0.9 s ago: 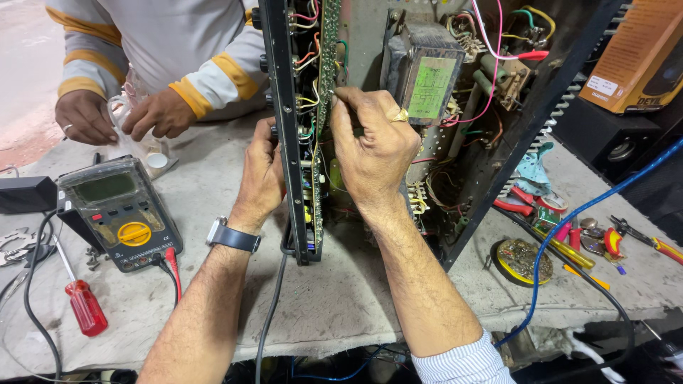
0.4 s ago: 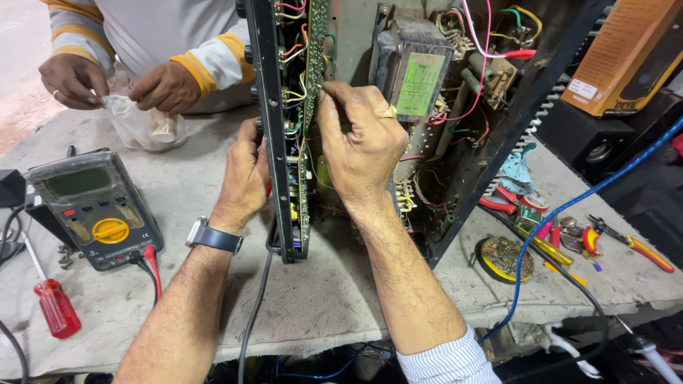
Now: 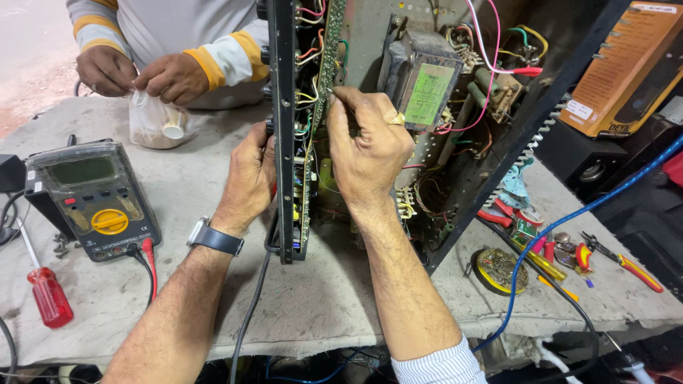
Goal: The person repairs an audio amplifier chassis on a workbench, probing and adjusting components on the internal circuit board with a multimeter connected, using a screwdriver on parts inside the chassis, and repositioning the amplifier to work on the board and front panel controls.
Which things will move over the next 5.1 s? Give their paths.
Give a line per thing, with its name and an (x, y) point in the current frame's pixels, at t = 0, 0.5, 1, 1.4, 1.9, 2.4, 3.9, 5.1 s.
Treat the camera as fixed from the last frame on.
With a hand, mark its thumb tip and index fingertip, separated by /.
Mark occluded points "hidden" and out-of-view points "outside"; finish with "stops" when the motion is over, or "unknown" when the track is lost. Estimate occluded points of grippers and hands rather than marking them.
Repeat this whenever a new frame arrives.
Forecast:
thin white wire: hidden hidden (321, 182) (321, 182) (327, 196) (334, 210) (324, 221) (326, 239)
left hand: (280, 135)/(286, 126) (284, 143)/(288, 124) (297, 158)/(294, 134) (296, 158)/(282, 124) (291, 153)/(263, 113) (288, 154)/(269, 113) (285, 160)/(269, 126) (282, 153)/(267, 120)
right hand: (335, 100)/(339, 89) (337, 98)/(338, 87) (336, 101)/(342, 96) (339, 103)/(346, 108) (341, 94)/(345, 86) (372, 182)/(390, 163) (366, 200)/(376, 185) (384, 265)/(408, 253)

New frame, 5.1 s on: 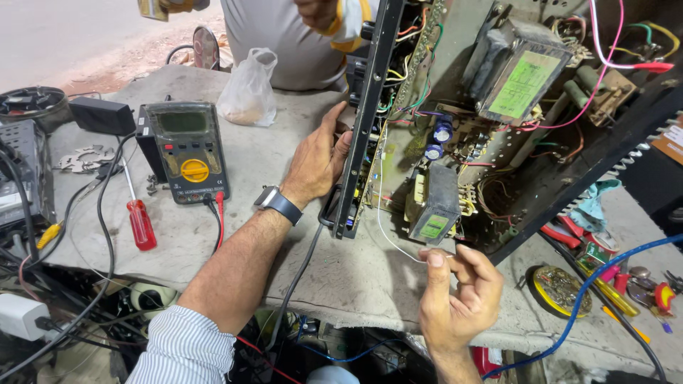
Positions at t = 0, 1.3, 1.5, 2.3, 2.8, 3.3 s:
thin white wire: (380, 222) (406, 205) (404, 205) (381, 224) (370, 215) (370, 215)
left hand: (352, 133)/(341, 100) (349, 125)/(334, 88) (350, 126)/(335, 88) (349, 124)/(333, 95) (336, 143)/(328, 158) (339, 139)/(329, 149)
right hand: (435, 258)/(463, 250) (454, 221)/(451, 226) (448, 220)/(449, 226) (471, 275)/(436, 261) (539, 305)/(447, 285) outside/(370, 368)

